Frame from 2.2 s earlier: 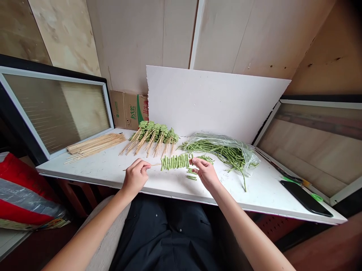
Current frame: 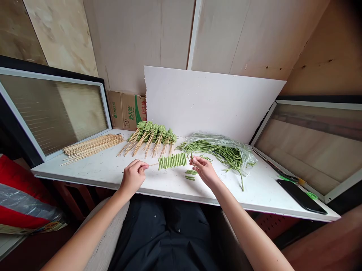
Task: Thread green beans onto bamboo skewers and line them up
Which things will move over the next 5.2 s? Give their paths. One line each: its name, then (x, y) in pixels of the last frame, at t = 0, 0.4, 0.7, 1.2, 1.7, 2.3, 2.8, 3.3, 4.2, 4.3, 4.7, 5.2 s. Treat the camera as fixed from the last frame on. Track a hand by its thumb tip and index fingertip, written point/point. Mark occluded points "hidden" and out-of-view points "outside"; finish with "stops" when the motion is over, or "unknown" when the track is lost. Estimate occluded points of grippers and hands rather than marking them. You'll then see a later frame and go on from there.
bamboo skewer full of green beans: (166, 162) (166, 162) (166, 162) (166, 162) (166, 162) (167, 163) (171, 163) (176, 158) (122, 137) (123, 137) (126, 138) (128, 139)
left hand: (142, 166)/(147, 168) (143, 166)/(147, 168) (143, 166)/(148, 168) (142, 166)/(147, 168) (141, 165)/(147, 168) (142, 166)/(148, 169) (149, 166)/(153, 168) (142, 169)/(145, 171) (116, 152)/(113, 150) (117, 152)/(115, 150) (123, 148)/(121, 146) (123, 146)/(120, 145)
right hand: (193, 159)/(190, 159) (192, 159)/(188, 159) (191, 159)/(188, 160) (191, 160)/(189, 161) (191, 159)/(189, 160) (190, 160)/(188, 161) (193, 157)/(191, 158) (200, 154)/(197, 154) (196, 159)/(196, 157) unknown

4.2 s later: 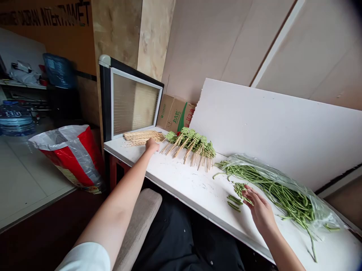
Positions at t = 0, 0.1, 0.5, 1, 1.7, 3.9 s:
left hand: (160, 150)/(158, 148) (160, 150)/(159, 147) (166, 148)/(163, 145) (165, 146)/(163, 144) (165, 149)/(164, 147) (168, 147)/(165, 144)

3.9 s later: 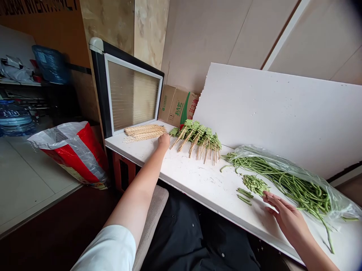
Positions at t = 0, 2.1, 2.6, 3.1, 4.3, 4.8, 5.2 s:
thin bamboo skewer: hidden hidden hidden (147, 134) (180, 137) (199, 156) (209, 164)
left hand: (171, 141)/(168, 138) (170, 139)/(168, 139) (159, 139)/(158, 138) (150, 141)/(147, 138) (180, 137)/(180, 139) (201, 158)/(198, 161) (208, 165)/(205, 167)
right hand: (269, 194)/(264, 193) (282, 198)/(271, 197) (271, 194)/(265, 194) unknown

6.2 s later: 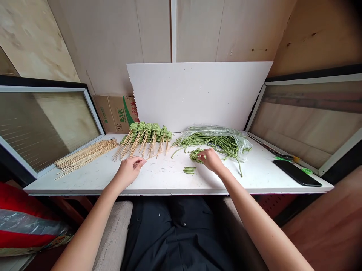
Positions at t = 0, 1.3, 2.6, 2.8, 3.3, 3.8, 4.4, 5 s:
thin bamboo skewer: (147, 159) (163, 155) (162, 159) (161, 159) (161, 159) (165, 163) stops
short green bean piece: (199, 156) (196, 145) (193, 148) (193, 147) (190, 149) (181, 157) (187, 151) (180, 156)
left hand: (144, 161)/(145, 163) (150, 161)/(153, 161) (146, 163)/(152, 164) (146, 162)/(152, 164) (142, 165)/(150, 166) (149, 167)/(157, 170) (153, 167)/(158, 169) (152, 172)/(160, 173)
right hand: (199, 156)/(198, 157) (200, 143)/(194, 145) (195, 147)/(191, 148) (195, 147)/(191, 148) (192, 149)/(189, 150) (184, 155)/(182, 159) (188, 151)/(186, 155) (182, 157)/(180, 158)

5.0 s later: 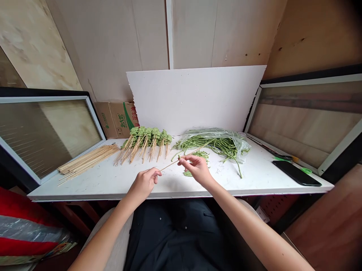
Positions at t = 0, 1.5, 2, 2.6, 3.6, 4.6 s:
left hand: (152, 175)/(160, 176) (152, 168)/(156, 172) (152, 169)/(155, 172) (148, 170)/(154, 172) stops
right hand: (181, 160)/(179, 161) (205, 144)/(202, 146) (204, 145)/(203, 147) (201, 146)/(200, 147) (199, 151)/(201, 148) (199, 147)/(199, 148)

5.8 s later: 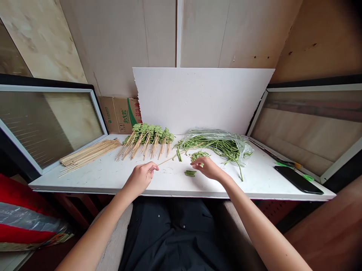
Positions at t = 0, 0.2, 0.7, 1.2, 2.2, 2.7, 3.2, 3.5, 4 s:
cut green bean piece: (191, 171) (189, 172) (195, 164) (203, 150) stops
right hand: (190, 167)/(190, 166) (191, 172)/(190, 173) (192, 164)/(191, 165) (204, 149)/(202, 149) (205, 148)/(202, 148) (203, 148)/(200, 149) (204, 147)/(202, 146) (202, 147)/(200, 148) (201, 148)/(200, 149)

